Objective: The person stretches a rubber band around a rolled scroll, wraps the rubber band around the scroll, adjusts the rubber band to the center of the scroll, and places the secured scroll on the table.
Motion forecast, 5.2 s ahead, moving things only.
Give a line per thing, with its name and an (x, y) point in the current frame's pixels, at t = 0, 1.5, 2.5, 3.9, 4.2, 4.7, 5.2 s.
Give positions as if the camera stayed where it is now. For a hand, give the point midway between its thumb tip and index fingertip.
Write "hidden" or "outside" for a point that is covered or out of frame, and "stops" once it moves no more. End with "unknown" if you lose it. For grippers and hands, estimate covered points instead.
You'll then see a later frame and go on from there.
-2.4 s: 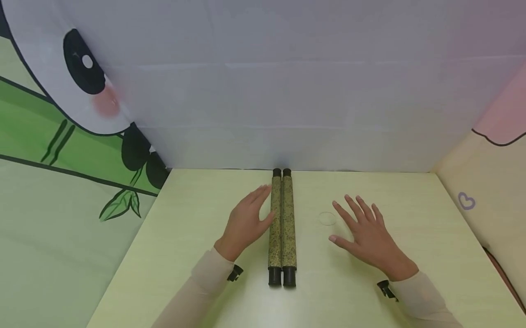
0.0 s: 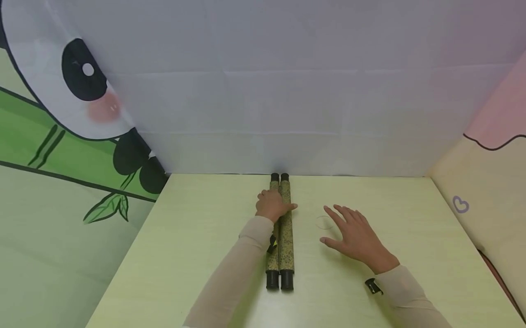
green patterned rolled scroll: (283, 228) (275, 222) (275, 192) (272, 190) (274, 190) (273, 188) (270, 188)
left hand: (277, 200) (274, 199) (268, 175) (268, 179) (275, 181) (277, 189) (273, 187)
right hand: (316, 222) (315, 235) (307, 246) (305, 240) (307, 240) (307, 239) (309, 224)

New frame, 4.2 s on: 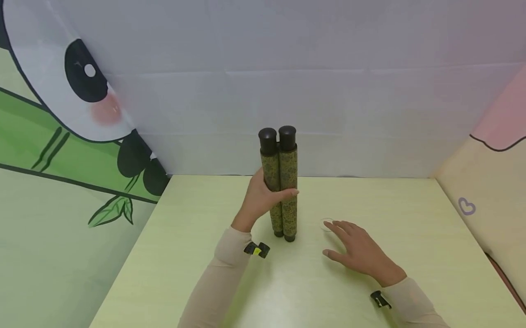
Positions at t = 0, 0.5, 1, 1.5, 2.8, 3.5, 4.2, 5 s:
green patterned rolled scroll: (282, 185) (281, 184) (277, 183) (269, 190) (269, 204) (276, 203) (275, 204) (280, 202)
thin white rubber band: (327, 223) (327, 223) (327, 223) hidden hidden hidden (315, 221) (313, 220)
left hand: (283, 176) (285, 184) (281, 182) (273, 187) (272, 208) (278, 209) (275, 212) (281, 209)
right hand: (317, 236) (317, 234) (318, 220) (312, 219) (304, 241) (306, 226) (303, 214) (298, 214)

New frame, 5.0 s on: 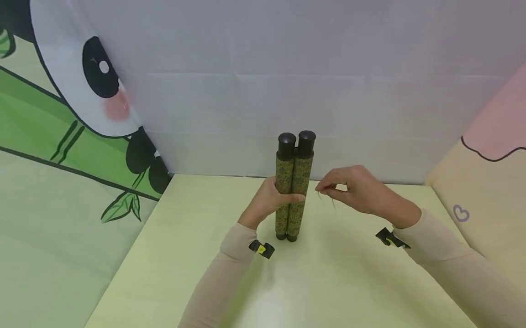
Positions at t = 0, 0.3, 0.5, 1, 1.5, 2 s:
thin white rubber band: (326, 198) (320, 182) (304, 172) (288, 150) (286, 144) (289, 140)
right hand: (313, 193) (308, 174) (303, 161) (278, 140) (274, 129) (277, 124)

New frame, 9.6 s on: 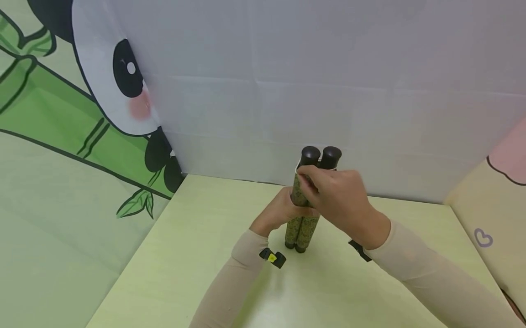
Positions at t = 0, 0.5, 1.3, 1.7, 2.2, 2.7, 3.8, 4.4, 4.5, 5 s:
green patterned rolled scroll: (302, 198) (301, 198) (308, 198) (308, 199) (311, 199) (311, 197) (314, 194) (314, 202) stops
thin white rubber band: (298, 169) (298, 170) (316, 171) (321, 172) (331, 172) (330, 170) (343, 164) (349, 174) (352, 173) (357, 170)
right hand: (294, 176) (297, 177) (332, 176) (343, 174) (352, 171) (338, 163) (367, 148) (386, 155) (390, 155) (392, 156)

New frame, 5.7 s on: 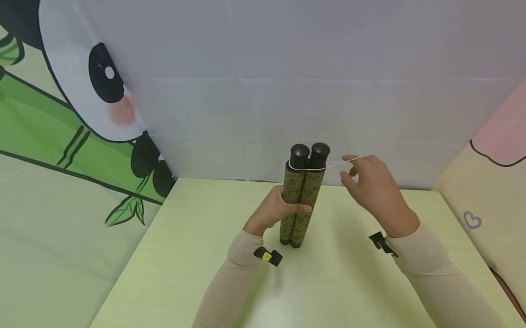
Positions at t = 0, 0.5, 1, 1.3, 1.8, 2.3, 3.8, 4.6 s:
thin white rubber band: (329, 166) (324, 176) (333, 164) (333, 163) (333, 164) (331, 169) (334, 168) (321, 171)
right hand: (335, 165) (350, 191) (361, 176) (364, 168) (355, 159) (359, 161) (365, 149) (339, 153)

